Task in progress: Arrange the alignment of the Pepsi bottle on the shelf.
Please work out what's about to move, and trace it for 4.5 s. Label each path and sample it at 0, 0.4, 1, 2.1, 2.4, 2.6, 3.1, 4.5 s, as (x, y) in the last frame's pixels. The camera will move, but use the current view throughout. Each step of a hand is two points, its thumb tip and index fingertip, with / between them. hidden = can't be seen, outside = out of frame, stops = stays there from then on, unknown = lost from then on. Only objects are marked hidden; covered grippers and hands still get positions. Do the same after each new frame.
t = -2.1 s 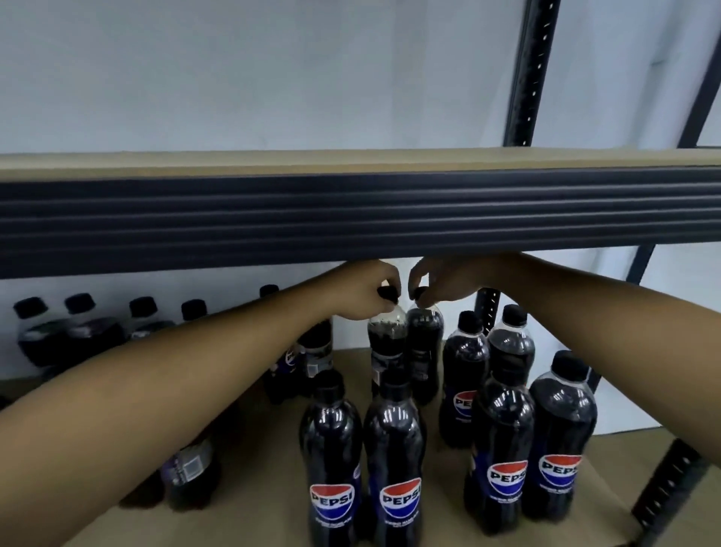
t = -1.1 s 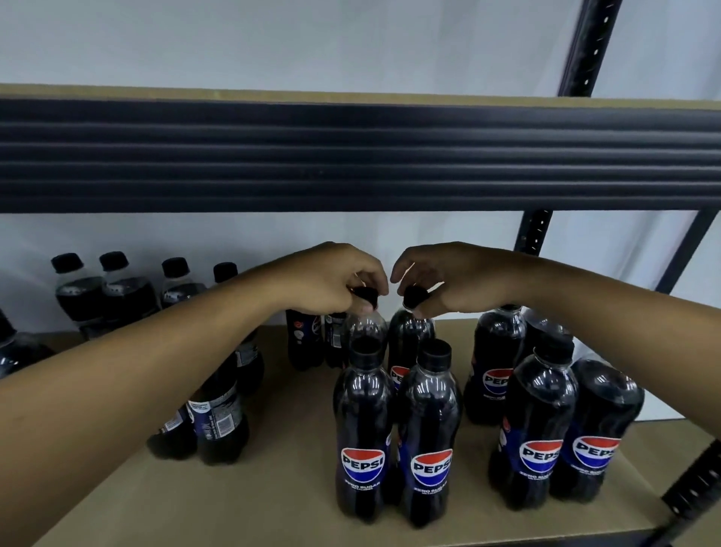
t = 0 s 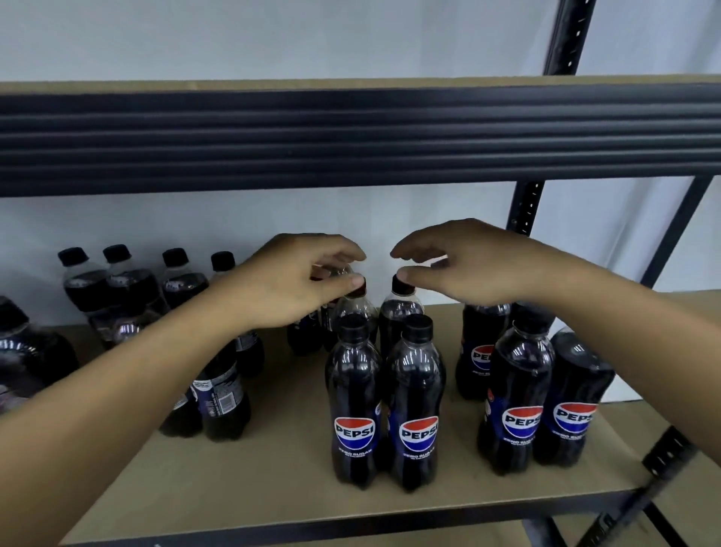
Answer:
Pepsi bottle with black cap: (416, 404) (414, 401) (416, 397) (408, 421) stops
Pepsi bottle with black cap: (178, 400) (178, 400) (178, 400) (178, 400) (135, 383) (142, 372) (150, 400) (211, 399)
Pepsi bottle with black cap: (220, 383) (220, 383) (220, 383) (220, 383) (199, 377) (201, 373) (215, 400) (276, 393)
left hand: (361, 281)/(370, 259) (357, 439)/(348, 377) (367, 464)/(351, 409) (114, 382)/(127, 307) (117, 338)/(137, 281) (143, 324)/(149, 296) (154, 337)/(152, 323) (193, 496)/(205, 447)
right hand: (396, 270)/(388, 248) (397, 424)/(428, 331) (411, 447)/(422, 375) (179, 350)/(178, 305) (151, 320)/(174, 282) (152, 319)/(194, 299) (193, 341)/(182, 328) (249, 486)/(277, 432)

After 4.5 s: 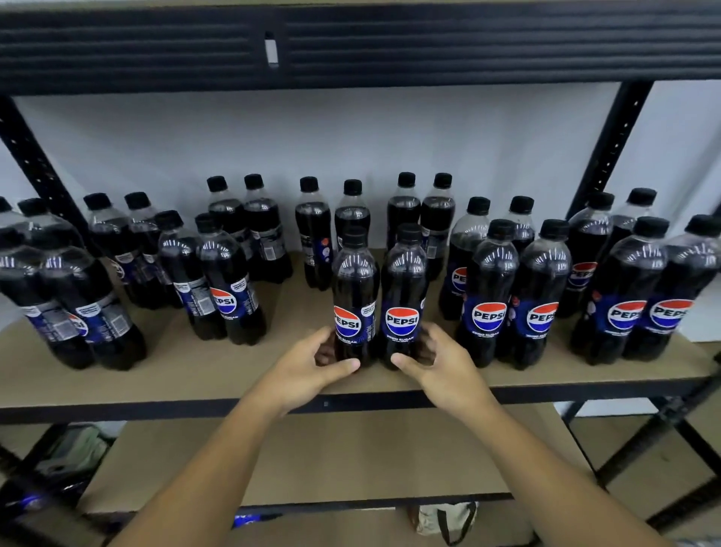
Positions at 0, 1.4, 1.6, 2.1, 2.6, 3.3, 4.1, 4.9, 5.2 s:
Pepsi bottle with black cap: (314, 233) (314, 233) (314, 233) (314, 233) (314, 233) (326, 237) (358, 241) (368, 232) (369, 228)
Pepsi bottle with black cap: (351, 220) (351, 220) (351, 220) (351, 220) (351, 220) (364, 234) (399, 243) (408, 237) (409, 233)
left hand: (358, 363)/(355, 333) (360, 365)/(361, 333) (351, 350)/(342, 300) (353, 232)/(347, 199) (316, 190)/(308, 160) (335, 189)/(340, 180) (373, 205)/(376, 191) (381, 210)/(382, 197) (383, 211)/(387, 195)
right hand: (396, 361)/(409, 326) (408, 364)/(428, 320) (446, 346)/(453, 295) (432, 226)/(410, 198) (353, 194)/(345, 156) (362, 200)/(353, 183) (392, 198)/(395, 196) (405, 205)/(398, 203) (404, 206)/(399, 199)

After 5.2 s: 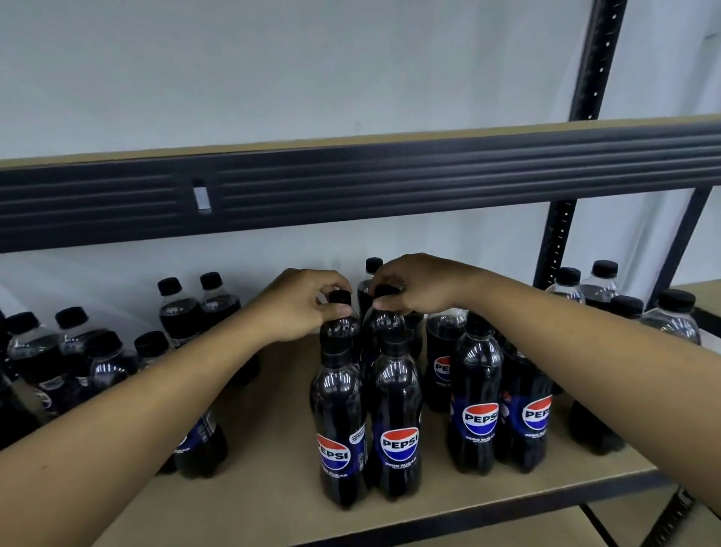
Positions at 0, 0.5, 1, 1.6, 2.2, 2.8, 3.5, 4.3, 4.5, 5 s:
Pepsi bottle with black cap: (339, 330) (326, 362) stops
Pepsi bottle with black cap: (118, 378) (118, 378) (118, 378) (118, 378) (118, 378) (100, 431) (121, 420) (154, 441) (191, 429) (184, 434)
Pepsi bottle with black cap: (186, 420) (186, 420) (186, 420) (186, 420) (186, 420) (159, 417) (174, 413) (221, 429) (249, 419) (254, 419)
left hand: (353, 310)/(355, 291) (350, 332)/(354, 307) (362, 417)/(344, 351) (354, 395)/(340, 324) (228, 377)/(230, 315) (71, 404)/(84, 340) (108, 358)/(120, 335) (125, 413)/(159, 382) (175, 505)/(181, 430) (190, 530)/(182, 453)
right hand: (374, 303)/(369, 294) (411, 322)/(391, 295) (400, 387)/(404, 317) (407, 373)/(409, 303) (286, 377)/(269, 321) (137, 380)/(137, 331) (117, 359)/(133, 342) (180, 397)/(205, 359) (196, 466)/(222, 418) (212, 495)/(231, 438)

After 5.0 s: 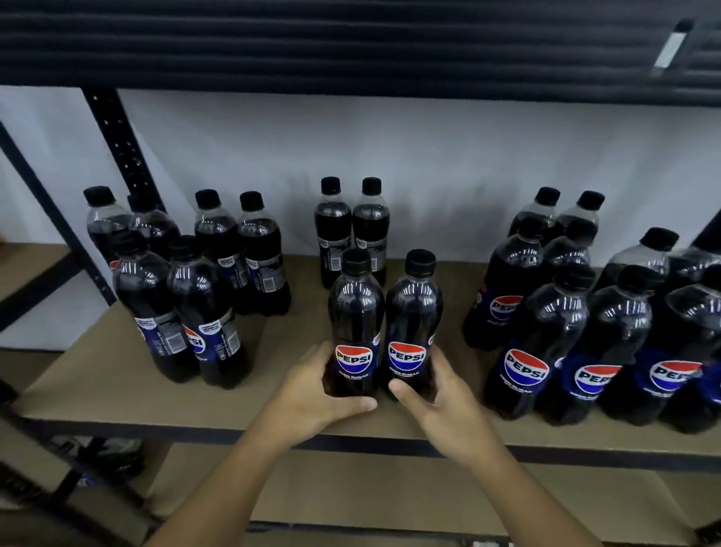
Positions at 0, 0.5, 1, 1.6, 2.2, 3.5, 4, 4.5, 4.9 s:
Pepsi bottle with black cap: (355, 327) (359, 329) (378, 338) (385, 338) (391, 339) (391, 345) stops
Pepsi bottle with black cap: (412, 327) (415, 329) (437, 341) (444, 343) (449, 344) stops
Pepsi bottle with black cap: (537, 211) (537, 211) (537, 211) (537, 211) (537, 211) (537, 211) (533, 222) (473, 246) (399, 249)
Pepsi bottle with black cap: (582, 212) (582, 212) (582, 212) (582, 212) (582, 212) (582, 212) (547, 216) (510, 220) (436, 253)
left hand: (380, 406)/(360, 343) (376, 407)/(363, 350) (374, 424)/(369, 373) (372, 423)/(372, 372) (377, 423)/(377, 371) (572, 205)/(567, 177) (554, 210)/(537, 191) (488, 207)/(471, 199) (415, 222)/(395, 215)
right hand: (393, 383)/(408, 339) (401, 390)/(420, 346) (425, 412)/(444, 372) (425, 420)/(449, 381) (434, 419)/(455, 372) (630, 199)/(623, 179) unknown

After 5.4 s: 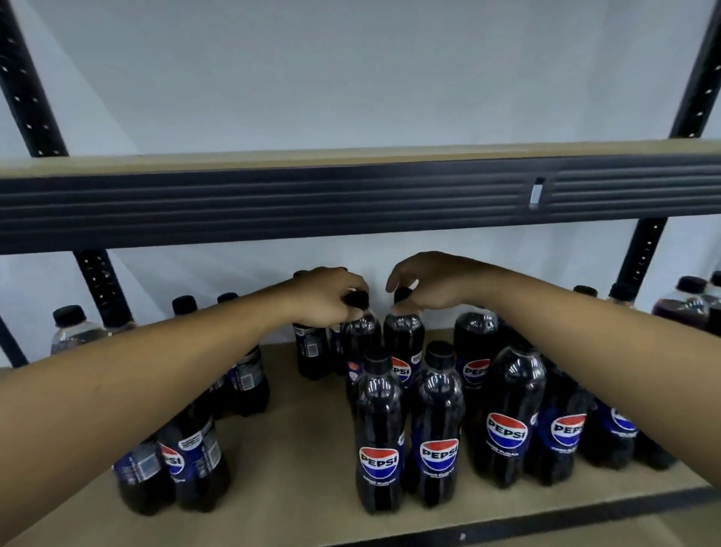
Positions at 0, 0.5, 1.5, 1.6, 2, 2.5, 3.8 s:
Pepsi bottle with black cap: (379, 432) (379, 432) (379, 432) (379, 432) (379, 427) (376, 418) (376, 433)
left hand: (363, 312)/(367, 305) (359, 307)/(378, 302) (372, 317)/(387, 295) (373, 317)/(383, 287) (379, 427)/(370, 360) (390, 510)/(375, 458) (133, 433)/(134, 384)
right hand: (397, 307)/(389, 293) (398, 303)/(390, 295) (404, 303)/(391, 281) (409, 290)/(397, 271) (423, 418)/(437, 348) (428, 490)/(442, 420) (189, 419)/(167, 372)

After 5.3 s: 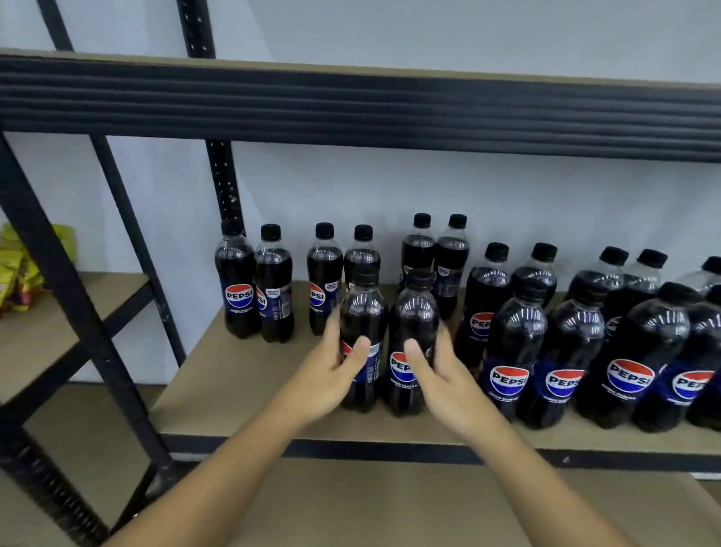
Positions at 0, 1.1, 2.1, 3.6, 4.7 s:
Pepsi bottle with black cap: (362, 341) (369, 344) (379, 348) stops
Pepsi bottle with black cap: (411, 344) (419, 346) (429, 351) (435, 356) (435, 356)
Pepsi bottle with black cap: (362, 257) (362, 257) (362, 257) (362, 257) (375, 282)
left hand: (372, 338)/(360, 300) (369, 407)/(361, 374) (372, 417)/(372, 388) (368, 307)/(376, 273) (356, 243)/(351, 235)
right hand: (408, 341)/(419, 305) (409, 397)/(417, 360) (424, 412)/(437, 370) (468, 286)/(442, 260) (375, 241)/(369, 237)

